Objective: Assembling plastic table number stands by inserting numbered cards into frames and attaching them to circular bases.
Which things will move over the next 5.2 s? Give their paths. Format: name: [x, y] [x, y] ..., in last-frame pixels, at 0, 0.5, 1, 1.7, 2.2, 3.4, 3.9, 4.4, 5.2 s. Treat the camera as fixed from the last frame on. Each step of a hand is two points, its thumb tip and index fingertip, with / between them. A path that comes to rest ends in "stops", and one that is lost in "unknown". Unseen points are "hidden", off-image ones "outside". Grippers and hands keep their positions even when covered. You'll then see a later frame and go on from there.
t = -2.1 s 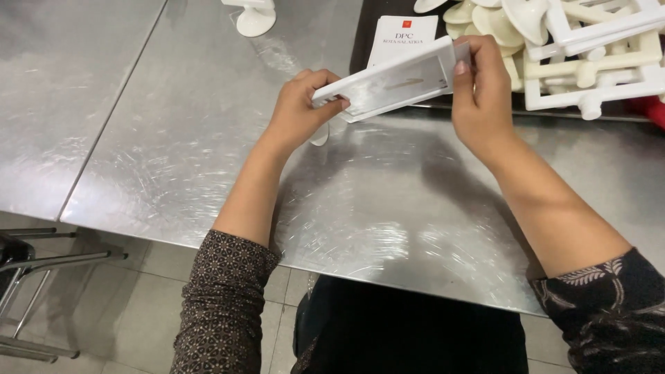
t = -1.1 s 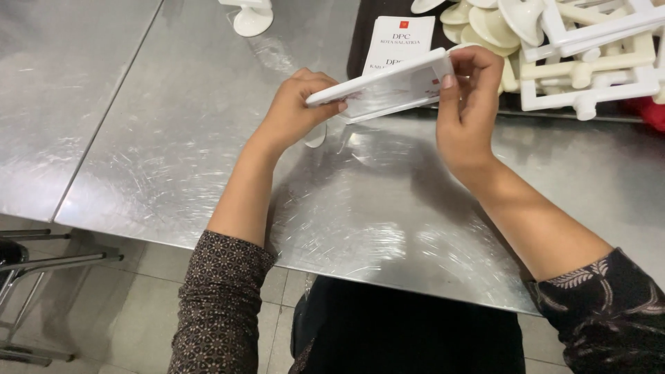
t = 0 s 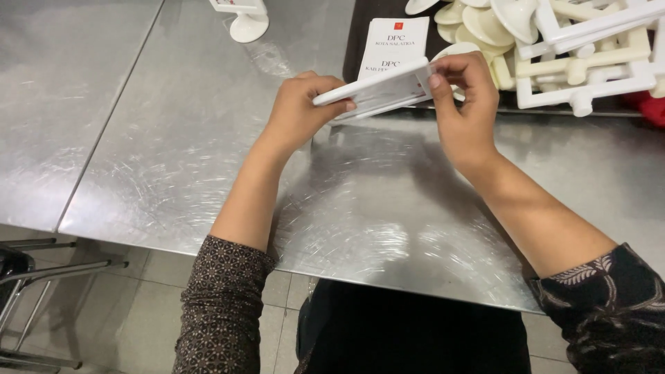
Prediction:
white rectangular plastic frame: [374, 90] [368, 95] [353, 95] [284, 76] [288, 86] stops
white round stand base: hidden hidden hidden [208, 104] [231, 127] [231, 122] [231, 122] [231, 122] [226, 129]
floral number 1 card: [384, 89] [385, 93] [415, 85] [459, 71] [417, 111] [389, 104] [384, 97] [373, 77] [372, 55]
left hand: [354, 105]/[351, 106] [354, 111]/[340, 109] [334, 107]/[328, 101] [287, 79]/[264, 87] [326, 88]/[311, 81] [382, 108]/[369, 85] [385, 107]/[380, 89] [356, 91]/[332, 61] [251, 78]/[232, 77]
right hand: [437, 74]/[436, 71] [438, 72]/[434, 75] [461, 71]/[463, 60] [526, 43]/[533, 31] [470, 73]/[475, 48] [418, 112]/[407, 103] [416, 112]/[405, 107] [422, 98]/[424, 80] [411, 61]/[402, 49]

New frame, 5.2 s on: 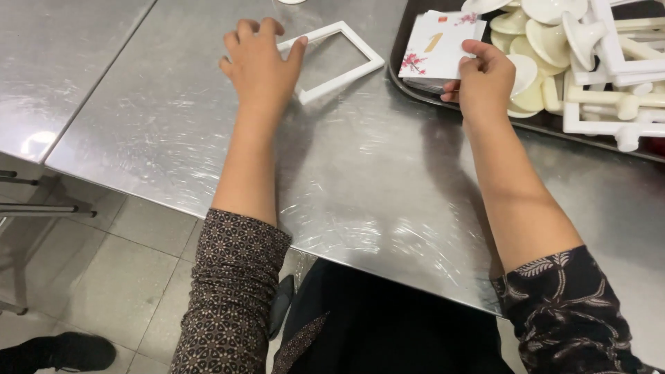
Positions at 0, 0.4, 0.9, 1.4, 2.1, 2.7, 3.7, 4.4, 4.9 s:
white rectangular plastic frame: [324, 61] [324, 61] [322, 61] [323, 59] [369, 77] [377, 90] [365, 95] [404, 83] [351, 148]
white round stand base: [272, 89] [268, 92] [266, 88] [264, 85] [281, 40] [285, 52] [282, 52] [300, 57] [306, 78]
left hand: [302, 40]/[281, 35] [298, 49]/[282, 46] [297, 78]/[268, 56] [279, 77]/[260, 32] [288, 49]/outside [287, 35]/[306, 13] [285, 39]/[297, 14] [302, 42]/[316, 20] [315, 61]/[329, 52]
right hand: [471, 61]/[463, 47] [456, 63]/[468, 50] [447, 74]/[468, 78] [415, 89]/[435, 71] [414, 86]/[414, 71] [417, 89]/[431, 129] [406, 105]/[422, 75] [454, 69]/[472, 88] [371, 204]/[372, 200]

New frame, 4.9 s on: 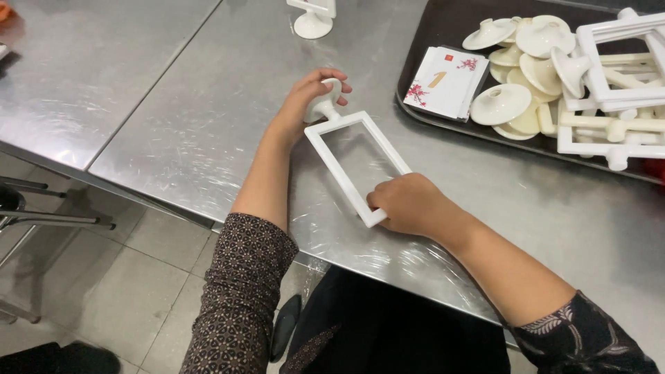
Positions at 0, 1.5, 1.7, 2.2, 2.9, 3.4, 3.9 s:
white rectangular plastic frame: [362, 167] [372, 157] [375, 151] [630, 72] outside outside outside
white round stand base: [323, 101] [330, 90] [327, 89] [331, 89] [341, 93] [345, 97] [346, 98]
left hand: [331, 88]/[344, 80] [333, 78]/[341, 68] [329, 77]/[338, 66] [335, 70]/[343, 62] [347, 80]/[352, 72] [353, 88]/[358, 78] [354, 89]/[359, 80]
right hand: [379, 218]/[380, 215] [350, 216]/[375, 207] [354, 214]/[378, 200] [560, 96]/[578, 100] outside outside outside

